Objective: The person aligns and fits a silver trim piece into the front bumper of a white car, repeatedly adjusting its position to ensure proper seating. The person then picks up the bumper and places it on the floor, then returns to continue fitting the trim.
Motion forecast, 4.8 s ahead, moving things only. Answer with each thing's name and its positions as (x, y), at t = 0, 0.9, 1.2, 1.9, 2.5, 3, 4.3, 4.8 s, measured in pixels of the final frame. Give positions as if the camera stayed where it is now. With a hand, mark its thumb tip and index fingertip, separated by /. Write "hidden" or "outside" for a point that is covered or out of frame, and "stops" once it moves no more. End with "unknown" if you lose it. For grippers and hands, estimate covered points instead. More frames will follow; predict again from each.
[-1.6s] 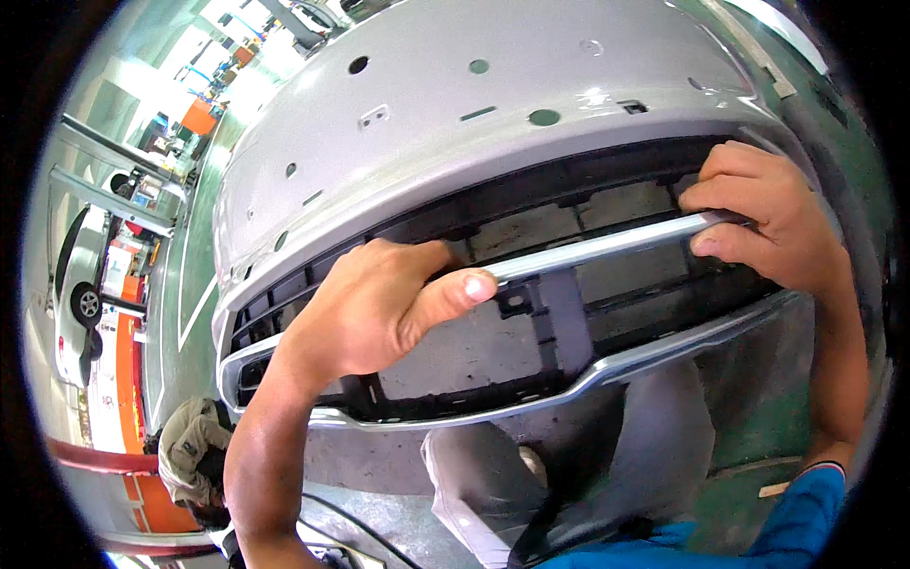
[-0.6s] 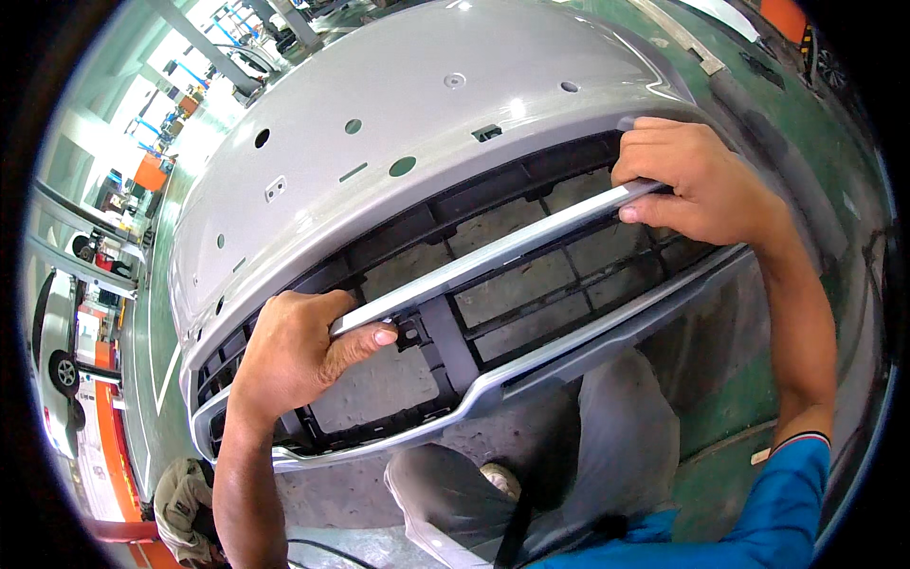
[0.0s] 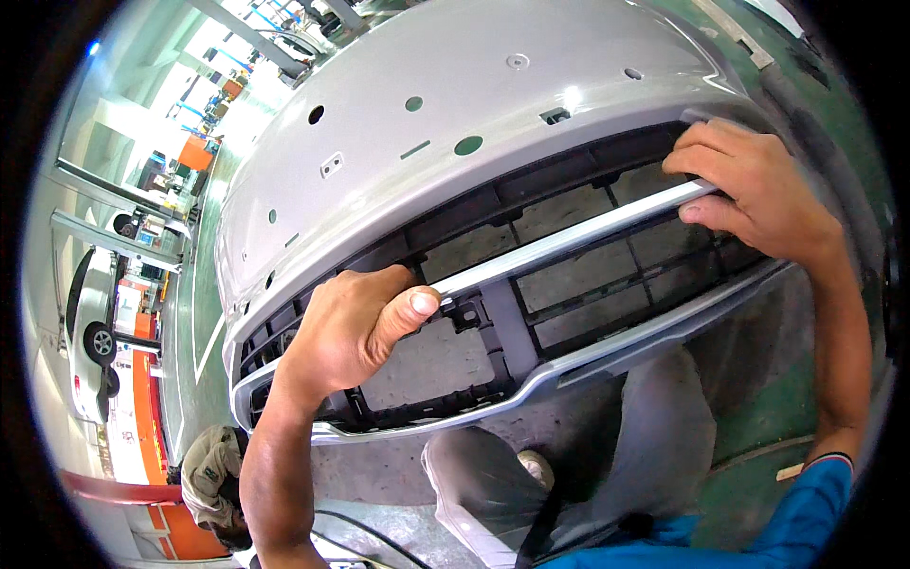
silver grille trim frame: (441, 289) (448, 332) (450, 348) (425, 342) (433, 372) (395, 359) (397, 371) (399, 374)
left hand: (437, 293)/(390, 314) (478, 353)/(417, 328) (471, 377)/(434, 338) (419, 348)/(421, 338) (417, 350)/(421, 338) (430, 352)/(431, 335) (436, 345)/(436, 328) (436, 341)/(434, 326)
right hand: (691, 212)/(688, 176) (704, 247)/(688, 202) (690, 266)/(683, 218) (682, 293)/(684, 227) (651, 257)/(644, 207) (534, 331)/(566, 290) (527, 332)/(571, 298) (554, 348)/(576, 291)

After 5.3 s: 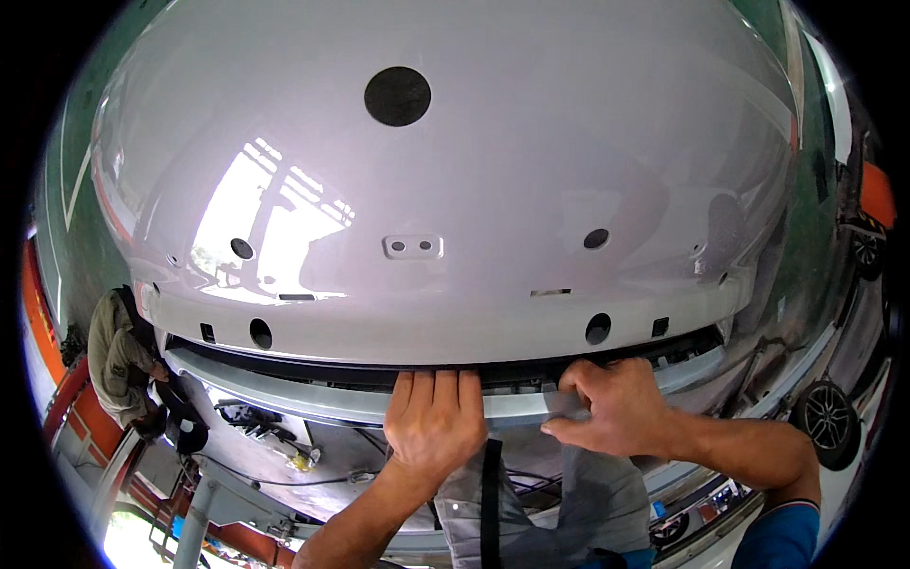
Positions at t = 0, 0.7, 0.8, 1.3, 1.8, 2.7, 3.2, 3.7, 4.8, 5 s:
silver grille trim frame: (434, 411) (472, 410) (473, 410) (497, 410) (491, 408) (510, 398) (536, 398) (533, 404) (533, 399) (525, 397)
left hand: (464, 388)/(459, 368) (445, 388)/(443, 375) (446, 388)/(441, 373) (507, 402)/(519, 367) (505, 392)/(511, 372) (493, 386)/(492, 372) (467, 398)/(482, 363) (477, 398)/(488, 365) (488, 404)/(490, 364) (490, 398)/(488, 364)
right hand: (554, 426)/(574, 391) (635, 409)/(656, 369) (636, 409)/(658, 367) (636, 410)/(653, 372) (627, 415)/(635, 376) (695, 386)/(714, 357) (683, 386)/(693, 352) (688, 387)/(695, 360) (671, 386)/(684, 352) (635, 401)/(649, 355)

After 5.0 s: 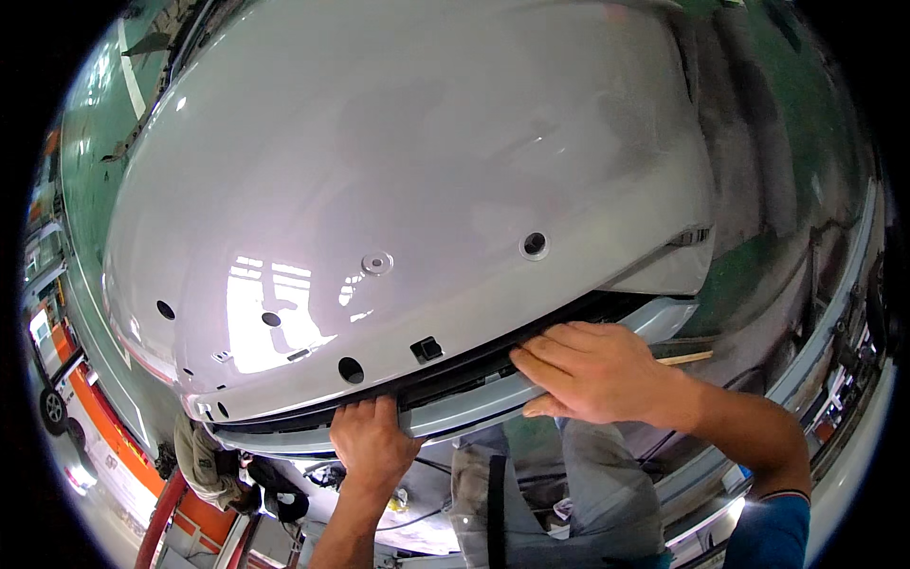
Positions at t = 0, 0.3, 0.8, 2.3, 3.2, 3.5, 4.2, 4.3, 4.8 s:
silver grille trim frame: (404, 424) (402, 426) (404, 421) (455, 406) (509, 407) (467, 415) (365, 432) (354, 426) (348, 411)
left hand: (414, 424)/(392, 397) (411, 419)/(395, 391) (412, 421)/(392, 390) (434, 430)/(382, 388) (427, 436)/(357, 414) (401, 425)/(346, 412) (332, 440)/(320, 414) (337, 435)/(326, 411) (361, 422)/(338, 400)
right hand: (534, 410)/(532, 356) (497, 420)/(527, 367) (490, 416)/(528, 371) (608, 349)/(613, 346) (678, 324)/(687, 320) (673, 316)/(682, 309) (489, 395)/(517, 350) (476, 390)/(522, 342) (464, 392)/(519, 325)

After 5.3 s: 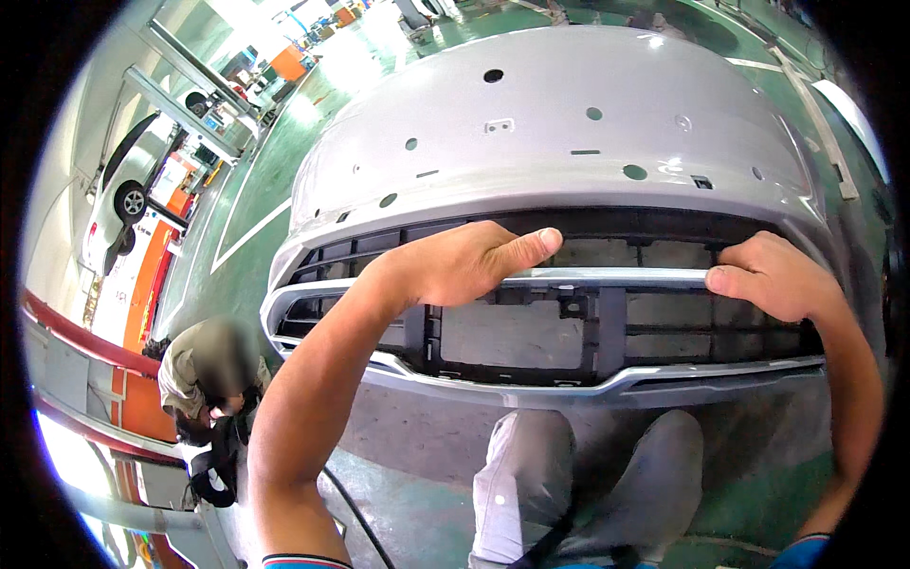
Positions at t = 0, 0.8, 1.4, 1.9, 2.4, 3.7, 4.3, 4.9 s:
silver grille trim frame: (519, 277) (518, 273) (522, 267) (522, 266) (519, 268) (472, 280) (401, 301) (401, 301)
left hand: (564, 233)/(509, 286) (563, 229)/(525, 259) (566, 230)/(531, 252) (564, 235)/(528, 251) (499, 245)/(495, 241) (569, 470)/(566, 459) outside outside
right hand: (708, 276)/(741, 290) (715, 271)/(746, 285) (719, 269)/(750, 281) (714, 268)/(747, 285) (712, 270)/(742, 284) (731, 291)/(760, 286) (767, 475)/(774, 473) (602, 543)/(630, 549)

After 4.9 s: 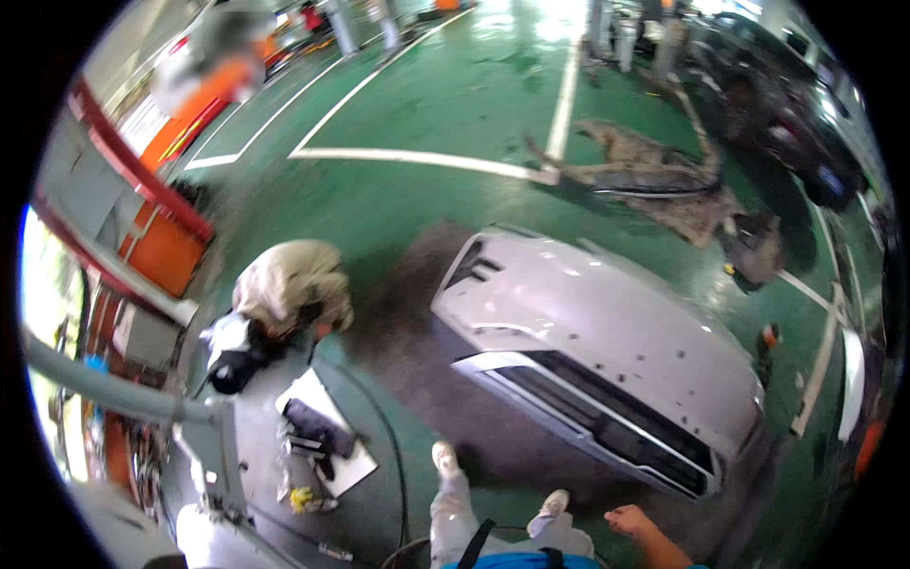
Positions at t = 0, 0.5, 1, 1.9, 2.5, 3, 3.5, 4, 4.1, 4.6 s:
dusty black grille assembly with silver surround: (647, 181) (647, 181) (647, 181) (647, 181) (647, 181) (647, 181) (647, 181) (664, 183) (664, 186) (663, 169)
left hand: (432, 568)/outside (309, 438)/(312, 442) (283, 357)/(282, 368) (366, 140)/(367, 145) (471, 131)/(468, 132) (598, 125)/(599, 127) (641, 182)/(638, 176) (648, 201)/(646, 194) (646, 200)/(645, 195) (649, 160)/(645, 161)
right hand: (604, 516)/(608, 523) (520, 471)/(525, 483) (441, 343)/(448, 358) (445, 257)/(447, 259) (518, 211)/(519, 216) (606, 183)/(606, 192) (616, 187)/(617, 196) (617, 187)/(615, 192) (617, 187)/(615, 190) (622, 182)/(622, 186)

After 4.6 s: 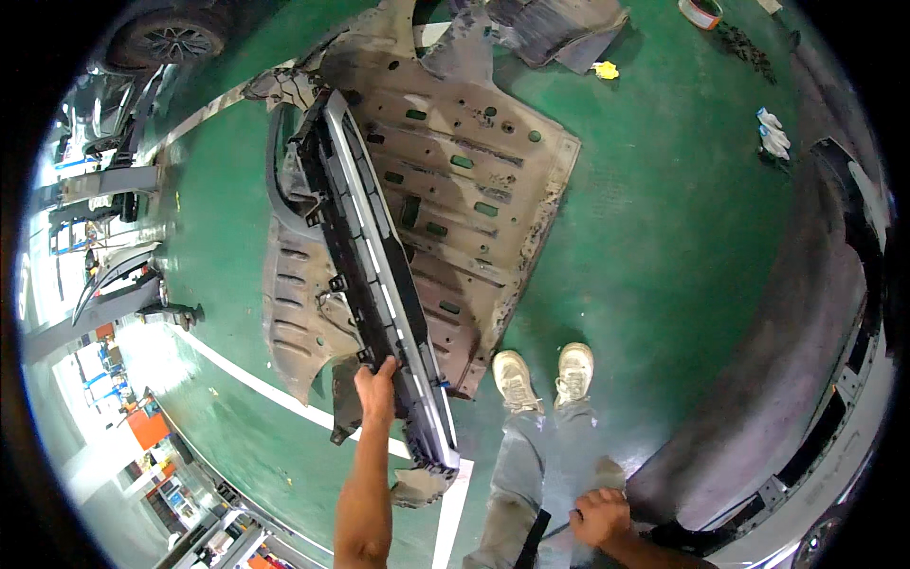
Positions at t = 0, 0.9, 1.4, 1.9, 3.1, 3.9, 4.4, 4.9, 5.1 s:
dusty black grille assembly with silver surround: (373, 263) (319, 332) (296, 359) (286, 386) (314, 368) (324, 368) (327, 367) (317, 372) (315, 372)
left hand: (393, 354)/(394, 359) (293, 419)/(306, 419) (259, 443)/(279, 439) (259, 459)/(278, 449) (281, 457)/(304, 449) stops
right hand: (574, 514)/(583, 509) (581, 511)/(590, 504) (457, 437)/(466, 423) (423, 419)/(425, 423) (313, 478)/(314, 425) (316, 480)/(317, 424) (319, 477)/(320, 421) (453, 411)/(455, 387) (473, 415)/(474, 396)

